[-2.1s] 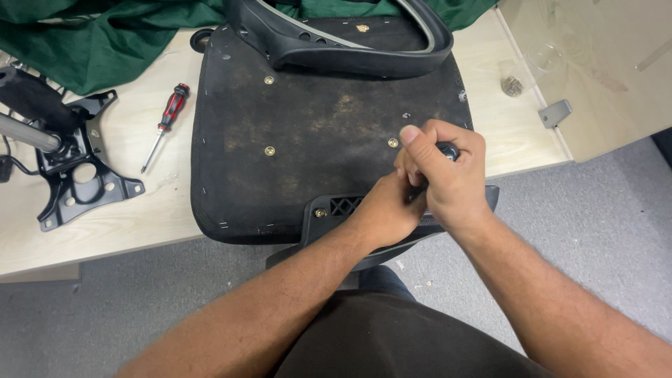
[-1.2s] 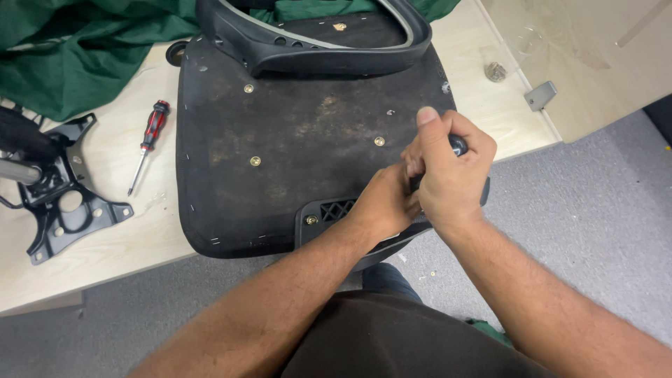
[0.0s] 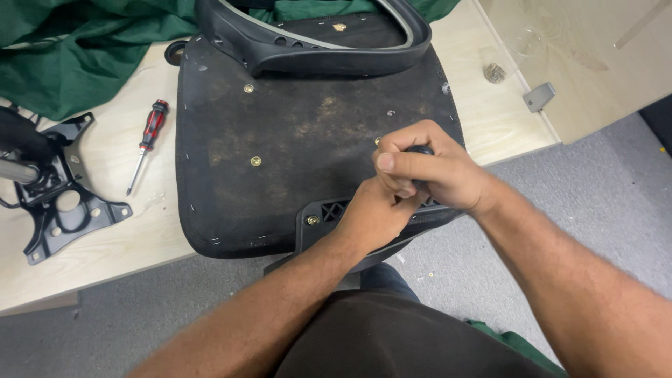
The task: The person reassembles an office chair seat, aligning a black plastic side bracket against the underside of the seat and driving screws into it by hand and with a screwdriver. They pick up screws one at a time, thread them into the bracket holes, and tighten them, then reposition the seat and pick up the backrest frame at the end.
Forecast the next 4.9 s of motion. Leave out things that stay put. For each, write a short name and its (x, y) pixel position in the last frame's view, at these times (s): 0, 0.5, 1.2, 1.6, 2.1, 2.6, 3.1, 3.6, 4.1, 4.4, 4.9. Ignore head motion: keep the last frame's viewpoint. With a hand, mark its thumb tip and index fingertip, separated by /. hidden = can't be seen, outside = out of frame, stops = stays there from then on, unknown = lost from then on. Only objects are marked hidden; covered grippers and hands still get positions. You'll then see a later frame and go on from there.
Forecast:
black-handled screwdriver: (419, 166) (395, 184) (522, 171) (530, 175) (527, 168) (529, 157) (534, 163) (519, 150) (514, 155) (519, 157) (527, 167)
black armrest bracket with lattice: (378, 223) (386, 222) (392, 215) stops
left hand: (421, 198)/(413, 197) (389, 223)/(387, 199) (404, 225)/(399, 189) stops
right hand: (382, 156)/(409, 183) (364, 164)/(381, 194) (594, 115)/(569, 158) (595, 120)/(574, 160) (611, 107)/(569, 144) (539, 148)/(560, 102) (533, 147)/(568, 109) (521, 136)/(545, 94) (527, 142)/(558, 120) (527, 146)/(552, 107) (538, 138)/(566, 113)

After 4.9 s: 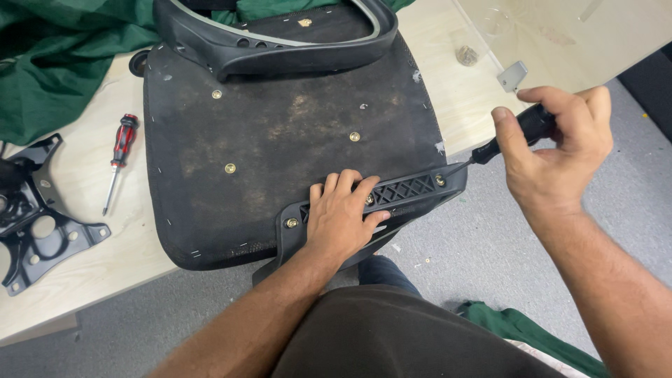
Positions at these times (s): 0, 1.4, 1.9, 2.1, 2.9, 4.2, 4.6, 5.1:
black-handled screwdriver: (494, 147) (497, 142) (491, 135) (496, 149) (491, 144) (483, 144) (481, 143) (465, 141)
black armrest bracket with lattice: (371, 207) (371, 204) (370, 204) (371, 205) (370, 204) (367, 205) (359, 214) (359, 214)
left hand: (388, 216)/(376, 181) (389, 215)/(377, 180) (390, 215)/(378, 179) (389, 214)/(377, 179) (388, 214)/(376, 178) (389, 216)/(375, 179) (433, 185)/(427, 149) (467, 166)/(475, 135)
right hand: (501, 117)/(525, 89) (501, 111)/(526, 89) (509, 128)/(527, 73) (503, 122)/(524, 96) (502, 107)/(515, 85) (483, 119)/(509, 95) (489, 127)/(513, 96) (485, 146)/(473, 107)

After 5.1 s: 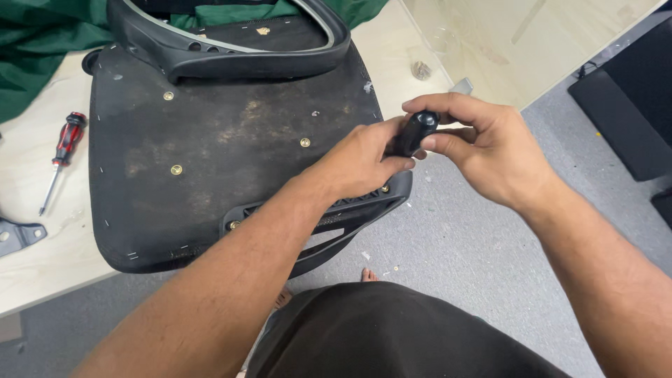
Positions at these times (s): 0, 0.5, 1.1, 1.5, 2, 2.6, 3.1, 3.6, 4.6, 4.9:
black-handled screwdriver: (408, 141) (417, 146) (405, 145) (409, 144) (417, 148) (431, 163) (417, 180) (443, 168) (355, 161) (393, 134)
black armrest bracket with lattice: (320, 218) (320, 218) (320, 218) (320, 218) (306, 210) (300, 212) (302, 214) (301, 215) (312, 221) (309, 223)
left hand: (413, 166)/(421, 136) (407, 171)/(413, 151) (405, 168)/(408, 150) (404, 167)/(410, 151) (388, 206)/(376, 155) (373, 211)/(365, 173) (376, 211)/(366, 175) (373, 209)/(366, 176) (285, 174)/(261, 158) (184, 229)/(122, 223)
right hand: (424, 145)/(412, 107) (429, 159)/(411, 119) (406, 143)/(399, 125) (409, 151)/(403, 113) (420, 159)/(412, 133) (435, 168)/(429, 158) (462, 186)/(420, 168) (441, 154)/(441, 168) (364, 188)/(364, 158) (383, 154)/(395, 155)

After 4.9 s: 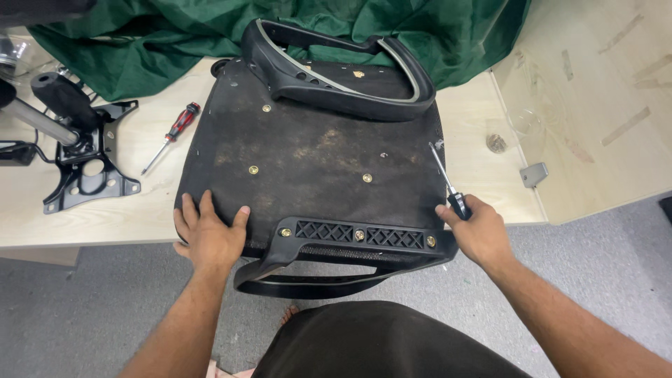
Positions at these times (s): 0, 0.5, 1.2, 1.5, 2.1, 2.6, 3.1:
black-handled screwdriver: (453, 193) (381, 168) (304, 160) (217, 178) (205, 174) (159, 236) (158, 201)
black chair seat: (315, 158) (328, 163) (322, 156) stops
black loop frame with grey trim: (338, 77) (338, 77) (338, 77) (342, 69) (320, 87) (246, 155) (175, 122)
left hand: (248, 213)/(205, 191) (240, 200)/(201, 171) (294, 144)/(308, 147) (216, 154)/(225, 156) (191, 131)/(205, 143) (152, 179)/(162, 202) (95, 154)/(118, 174)
right hand: (438, 208)/(449, 213) (401, 186)/(397, 163) (327, 181)/(320, 157) (363, 121)/(363, 79) (373, 144)/(364, 119) (345, 169)/(309, 152) (379, 163)/(396, 122)

